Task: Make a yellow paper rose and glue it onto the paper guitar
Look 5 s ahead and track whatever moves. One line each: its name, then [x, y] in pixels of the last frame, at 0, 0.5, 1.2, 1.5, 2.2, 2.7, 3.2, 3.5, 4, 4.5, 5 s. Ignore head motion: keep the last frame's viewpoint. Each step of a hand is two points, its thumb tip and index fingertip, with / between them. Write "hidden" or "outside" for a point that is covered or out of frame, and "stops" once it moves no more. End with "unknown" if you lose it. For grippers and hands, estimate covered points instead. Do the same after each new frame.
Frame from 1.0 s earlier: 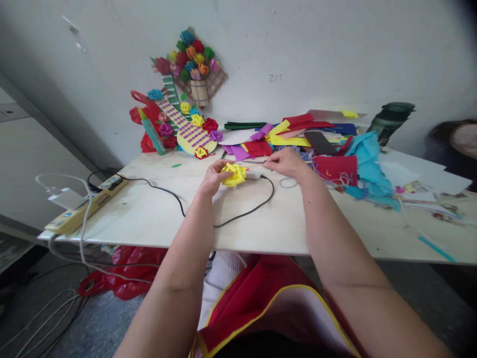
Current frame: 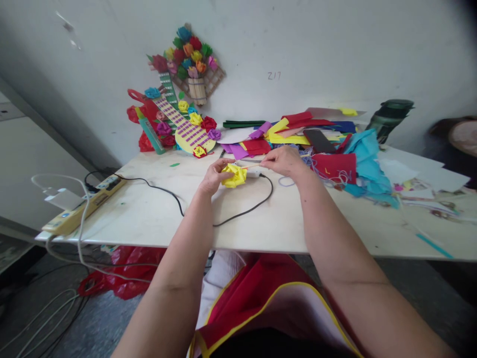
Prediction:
thin wooden stick: [260, 161] [260, 161] [261, 159] [265, 155] [251, 163] [255, 160] [255, 160] [255, 162] [254, 162] [254, 163] [256, 159]
left hand: [234, 175]/[234, 163] [234, 175]/[233, 163] [231, 173]/[230, 164] [228, 169]/[225, 161] [233, 167]/[228, 160] [239, 170]/[234, 162] [242, 176]/[238, 163] [242, 177]/[240, 166] [244, 179]/[243, 169] [243, 173]/[243, 171] [237, 171]/[235, 164]
right hand: [261, 163]/[261, 166] [260, 162]/[260, 165] [261, 160]/[260, 161] [264, 154]/[263, 157] [244, 166]/[244, 167] [249, 163]/[252, 169] [249, 165]/[256, 169] [248, 165]/[258, 169] [248, 165]/[257, 169] [247, 166]/[257, 170] [252, 155]/[253, 162]

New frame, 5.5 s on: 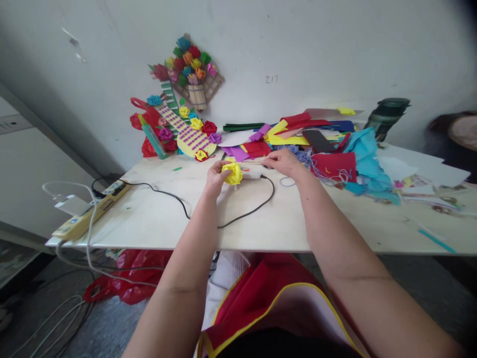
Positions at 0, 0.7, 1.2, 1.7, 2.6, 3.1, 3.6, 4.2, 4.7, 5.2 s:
thin wooden stick: [265, 159] [274, 152] [263, 163] stops
right hand: [261, 161]/[267, 168] [273, 152]/[273, 153] [262, 164]/[261, 166] [262, 164]/[261, 166] [257, 169]/[255, 169] [257, 169]/[256, 168] [255, 167]/[256, 171] [257, 167]/[256, 169] stops

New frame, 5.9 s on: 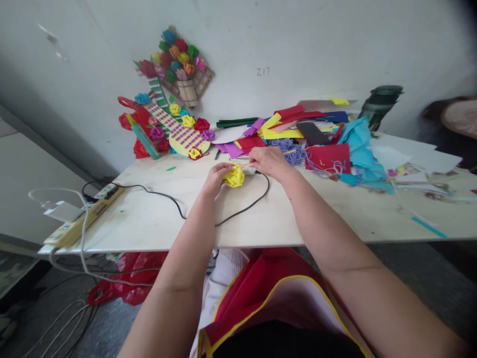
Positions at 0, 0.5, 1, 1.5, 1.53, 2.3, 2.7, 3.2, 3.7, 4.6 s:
thin wooden stick: [258, 161] [261, 163] [261, 163] [264, 157] [264, 157] [265, 157] [266, 155] [270, 154] [263, 158] [254, 157]
right hand: [250, 163]/[250, 163] [244, 166]/[238, 161] [241, 166]/[240, 166] [242, 165]/[242, 168] [242, 165]/[242, 168] [243, 164]/[241, 166] [245, 163]/[244, 165] [250, 160]/[250, 162] [246, 161]/[246, 159] [245, 150]/[246, 154]

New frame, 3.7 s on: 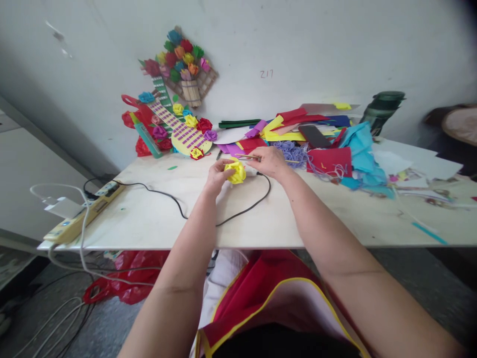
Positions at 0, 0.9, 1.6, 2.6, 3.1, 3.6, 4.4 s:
yellow paper rose: [236, 173] [239, 173] [234, 173] [244, 183] stops
thin wooden stick: [265, 159] [256, 159] [252, 157] [251, 160] stops
left hand: [236, 171]/[233, 163] [240, 172]/[235, 166] [232, 171]/[234, 162] [235, 162]/[234, 165] [233, 158]/[231, 169] [230, 161]/[233, 168] [232, 163]/[234, 164]
right hand: [248, 162]/[248, 160] [248, 151]/[248, 155] [249, 155]/[249, 161] [246, 159]/[243, 159] stops

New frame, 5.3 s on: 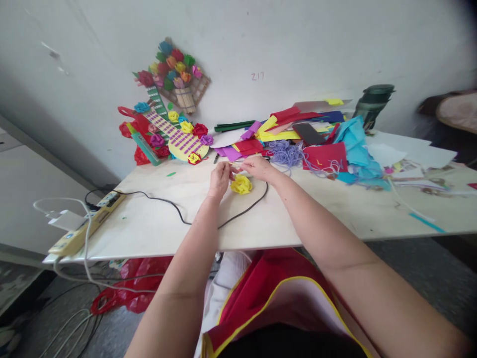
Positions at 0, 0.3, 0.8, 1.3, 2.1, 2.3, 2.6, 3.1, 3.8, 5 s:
thin wooden stick: [248, 164] [248, 164] [248, 164] [247, 164] [246, 167] [245, 167] [243, 166] [246, 162] [266, 148] [258, 173]
left hand: [232, 162]/[232, 168] [232, 166]/[232, 167] [227, 164]/[229, 170] [227, 160]/[228, 166] [230, 163]/[229, 168] [229, 164]/[228, 167] [232, 166]/[229, 170] [233, 164]/[234, 167] [222, 163]/[221, 171] [220, 172]/[220, 180]
right hand: [240, 166]/[240, 171] [239, 164]/[239, 168] [238, 166]/[237, 168] [238, 165]/[238, 170] [237, 166]/[238, 170] [237, 165]/[237, 169] [232, 165]/[231, 166] [235, 159]/[238, 167] [259, 147]/[264, 155] [253, 183]/[254, 184]

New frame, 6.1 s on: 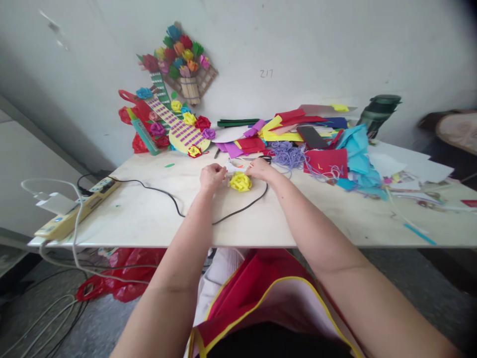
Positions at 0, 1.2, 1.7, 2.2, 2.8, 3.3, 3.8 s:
yellow paper rose: [241, 182] [241, 170] [236, 167] [235, 171] [236, 174] [236, 175] [232, 180]
thin wooden stick: [254, 166] [253, 153] [252, 152] [250, 156] [249, 159] [248, 160] [243, 165]
left hand: [224, 169]/[223, 175] [242, 175]/[235, 157] [237, 171]/[233, 160] [233, 173]/[233, 164] [234, 176]/[235, 166] [234, 174]/[236, 164] [230, 165]/[231, 169]
right hand: [246, 174]/[247, 176] [244, 163]/[245, 162] [249, 153]/[252, 158] [246, 159]/[242, 160] [246, 164]/[239, 158] [243, 165]/[237, 161] [237, 169]/[230, 165]

